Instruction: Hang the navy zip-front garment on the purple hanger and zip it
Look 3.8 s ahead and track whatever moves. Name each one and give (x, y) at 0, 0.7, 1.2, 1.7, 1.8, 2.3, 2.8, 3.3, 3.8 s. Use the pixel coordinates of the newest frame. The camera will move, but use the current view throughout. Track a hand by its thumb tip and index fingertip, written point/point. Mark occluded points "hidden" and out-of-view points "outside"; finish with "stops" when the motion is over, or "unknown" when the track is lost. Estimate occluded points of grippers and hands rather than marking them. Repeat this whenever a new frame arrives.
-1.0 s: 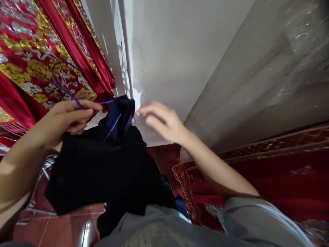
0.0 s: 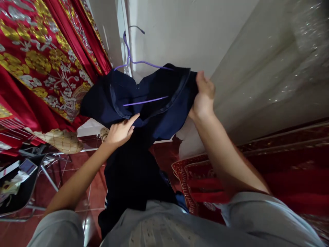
navy zip-front garment: (140, 123) (137, 123) (137, 125) (135, 121) (134, 120) (138, 124) (129, 127) (136, 142) (138, 129)
purple wire hanger: (114, 74) (130, 73) stops
left hand: (132, 127)/(136, 119) (135, 144)/(134, 141) (135, 147)/(134, 143) (139, 144)/(140, 144) (144, 145)/(145, 145) (137, 90)/(137, 87) (88, 106)/(92, 113) (128, 114)/(130, 109) (120, 131)/(118, 132)

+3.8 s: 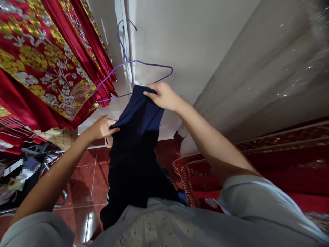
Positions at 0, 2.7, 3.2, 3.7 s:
navy zip-front garment: (138, 127) (137, 112) (139, 111) hidden
purple wire hanger: (127, 69) (127, 69) (118, 60) hidden
left hand: (120, 129)/(118, 130) (88, 91)/(87, 87) (110, 104)/(108, 97) unknown

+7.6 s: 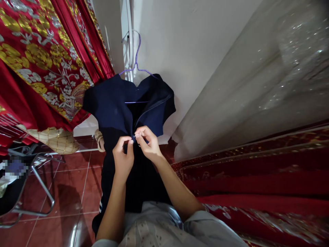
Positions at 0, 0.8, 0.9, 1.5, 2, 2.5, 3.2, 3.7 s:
navy zip-front garment: (130, 123) (130, 121) (131, 121) (136, 124) (132, 113) (136, 136) (138, 132) (149, 133)
left hand: (133, 140)/(133, 139) (141, 144)/(143, 145) (143, 144)/(145, 146) (144, 81)/(139, 82) (102, 49)/(99, 53) (110, 126)/(110, 128) (135, 109)/(137, 106) (143, 140)/(145, 125)
right hand: (137, 134)/(136, 135) (150, 120)/(149, 122) (153, 92)/(151, 96) (147, 82)/(143, 83) (140, 108)/(136, 109) (130, 130)/(128, 120) (140, 113)/(139, 116) (154, 131)/(153, 119)

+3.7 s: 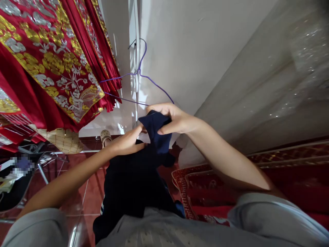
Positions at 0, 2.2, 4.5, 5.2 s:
navy zip-front garment: (153, 137) (141, 128) (124, 142) (142, 124)
purple wire hanger: (139, 79) (158, 74) (113, 101) (138, 74)
left hand: (147, 144)/(149, 129) (121, 93)/(125, 92) (106, 107)/(107, 106) (132, 131)/(127, 135)
right hand: (159, 136)/(157, 124) (162, 103)/(174, 112) (164, 99)/(160, 109) (200, 88)/(194, 89)

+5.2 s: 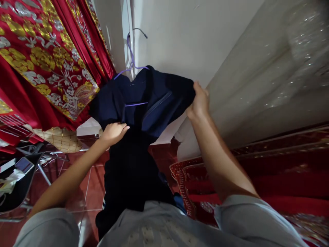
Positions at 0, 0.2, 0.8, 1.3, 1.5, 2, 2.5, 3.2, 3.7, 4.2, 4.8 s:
navy zip-front garment: (139, 120) (133, 119) (134, 120) (135, 121) (133, 120) (132, 120) (131, 118) (135, 121) (133, 125) (139, 135) (141, 142)
left hand: (130, 127)/(125, 132) (127, 127)/(125, 138) (133, 147)/(129, 139) (138, 141)/(126, 136) (138, 139)/(127, 138) (134, 142)/(135, 142) (141, 142)/(143, 143) (140, 89)/(136, 93) (100, 113)/(98, 118) (134, 109)/(135, 110) (136, 130)/(139, 131)
right hand: (196, 80)/(190, 81) (164, 110)/(168, 113) (137, 137)/(140, 149) (139, 142)/(139, 149) (139, 137)/(138, 143) (136, 139)/(135, 146) (147, 72)/(147, 78) (135, 87)/(135, 98) (137, 126)/(139, 132) (131, 131)/(129, 113) (140, 137)/(147, 136)

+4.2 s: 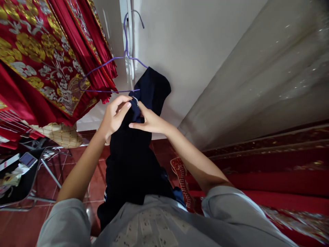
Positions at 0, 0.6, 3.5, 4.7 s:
navy zip-front garment: (138, 130) (140, 137) (140, 109) (128, 113)
purple wire hanger: (125, 63) (125, 63) (130, 60) (150, 53)
left hand: (132, 103)/(134, 105) (135, 125)/(139, 126) (103, 84)/(104, 80) (111, 116)/(115, 112)
right hand: (130, 127)/(127, 108) (139, 133)/(145, 131) (196, 60)/(166, 74) (163, 99)/(174, 69)

